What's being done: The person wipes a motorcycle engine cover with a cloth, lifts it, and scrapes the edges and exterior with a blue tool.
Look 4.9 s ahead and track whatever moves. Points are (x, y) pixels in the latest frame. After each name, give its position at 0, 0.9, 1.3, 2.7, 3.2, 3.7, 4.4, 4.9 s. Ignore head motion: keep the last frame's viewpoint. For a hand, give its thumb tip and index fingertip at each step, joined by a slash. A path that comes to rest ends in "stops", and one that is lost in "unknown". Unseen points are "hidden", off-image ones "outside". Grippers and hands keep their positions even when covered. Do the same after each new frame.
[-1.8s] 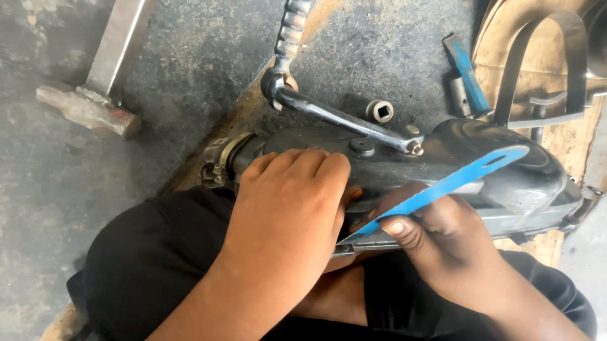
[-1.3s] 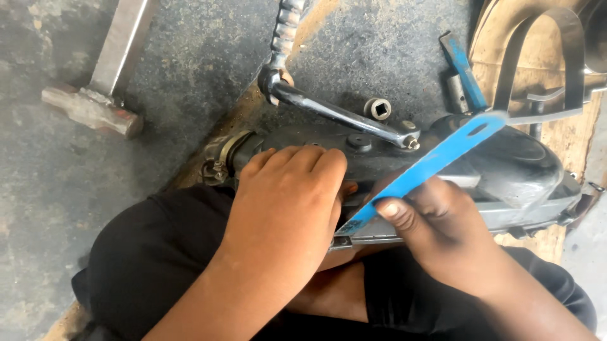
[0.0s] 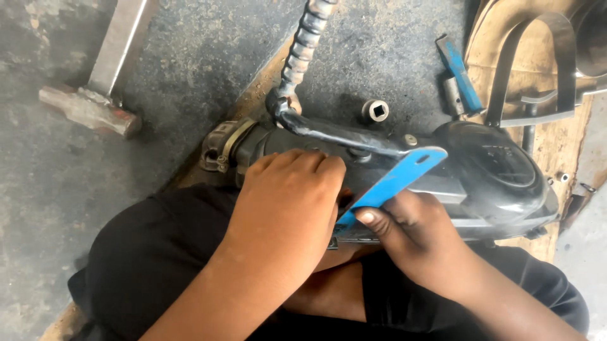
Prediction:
blue hacksaw blade: (391, 186) (465, 141) (456, 142) (448, 176) (438, 172) (489, 221) (463, 267) (461, 248)
dark grey TVS engine cover with kick lever: (384, 178) (398, 179) (395, 180) (382, 181) (369, 184) (366, 184) (386, 188) (403, 188)
left hand: (332, 190)/(328, 186) (262, 94)/(265, 65) (323, 73)/(314, 92) (325, 54)/(307, 107) (315, 69)/(299, 113) (277, 97)/(304, 73) (310, 51)/(302, 92) (306, 46)/(306, 85)
right hand: (359, 218)/(354, 200) (430, 173)/(430, 169) (426, 179)/(418, 174) (383, 202)/(385, 186) (373, 210)/(376, 190) (412, 238)/(411, 218) (439, 263)/(440, 249) (441, 257)/(446, 242)

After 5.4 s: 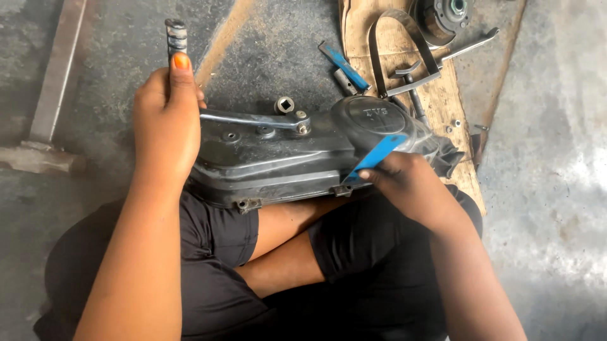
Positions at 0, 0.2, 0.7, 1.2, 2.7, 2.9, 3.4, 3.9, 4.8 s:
blue hacksaw blade: (376, 156) (389, 163) (378, 166) (376, 161) (396, 141) (416, 140) (469, 119) (422, 119) (400, 84)
dark grey TVS engine cover with kick lever: (303, 152) (310, 149) (309, 148) (307, 145) (331, 171) (319, 165) (313, 156) (295, 137) (262, 104)
left hand: (183, 58)/(197, 93) (181, 55)/(198, 89) (183, 52)/(199, 78) (180, 57)/(198, 90) (201, 73)/(215, 91) (195, 57)/(210, 81) (180, 47)/(203, 74) (136, 46)/(167, 78) (10, 35)/(90, 66)
right hand: (367, 176)/(366, 164) (371, 179)/(367, 164) (359, 183)/(356, 170) (364, 182)/(365, 176) (385, 170)/(393, 170) (398, 163)/(407, 167) (452, 131)/(448, 134) (419, 121)/(414, 126) (403, 83)/(396, 86)

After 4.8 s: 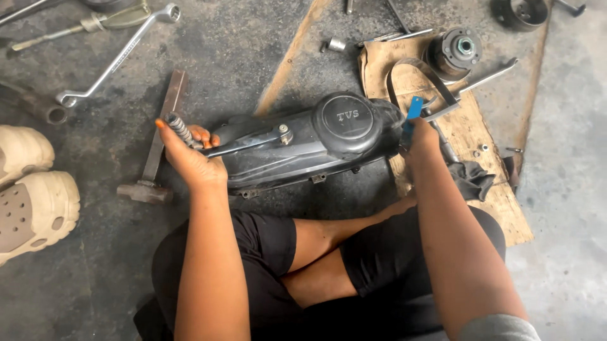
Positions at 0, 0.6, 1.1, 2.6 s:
blue hacksaw blade: (412, 118) (403, 129) (411, 117) (317, 182)
dark grey TVS engine cover with kick lever: (294, 147) (299, 150) (305, 154) (298, 159)
left hand: (153, 124)/(187, 135) (175, 141)/(188, 140) (151, 172)/(164, 163) (201, 144)/(214, 147)
right hand: (413, 117)/(408, 120) (404, 125)/(399, 128) (409, 121)/(407, 122) (322, 178)/(326, 175)

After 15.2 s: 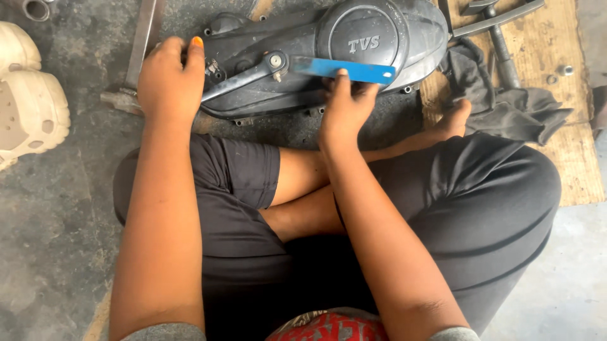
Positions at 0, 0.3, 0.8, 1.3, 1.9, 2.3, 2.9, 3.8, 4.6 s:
blue hacksaw blade: (343, 70) (338, 69) (320, 48) (302, 29) (291, 34) (304, 87) (367, 70) stops
dark grey TVS engine cover with kick lever: (299, 59) (300, 60) (296, 64) (290, 71) (293, 65) (305, 58) (308, 65) (306, 61) (307, 59)
left hand: (195, 41)/(185, 57) (206, 44)/(193, 58) (226, 77)/(201, 64) (228, 77)/(202, 61) (230, 72)/(204, 57) (233, 71)/(212, 61) (233, 61)/(214, 57) (231, 56)/(207, 58) (242, 90)/(223, 57)
right hand: (342, 72)/(348, 69) (339, 70)/(340, 64) (314, 54)/(316, 53) (284, 59)/(295, 59) (281, 60)/(291, 64) (270, 91)/(283, 89) (325, 53)/(333, 56) (328, 53)/(335, 57) (328, 53)/(330, 62)

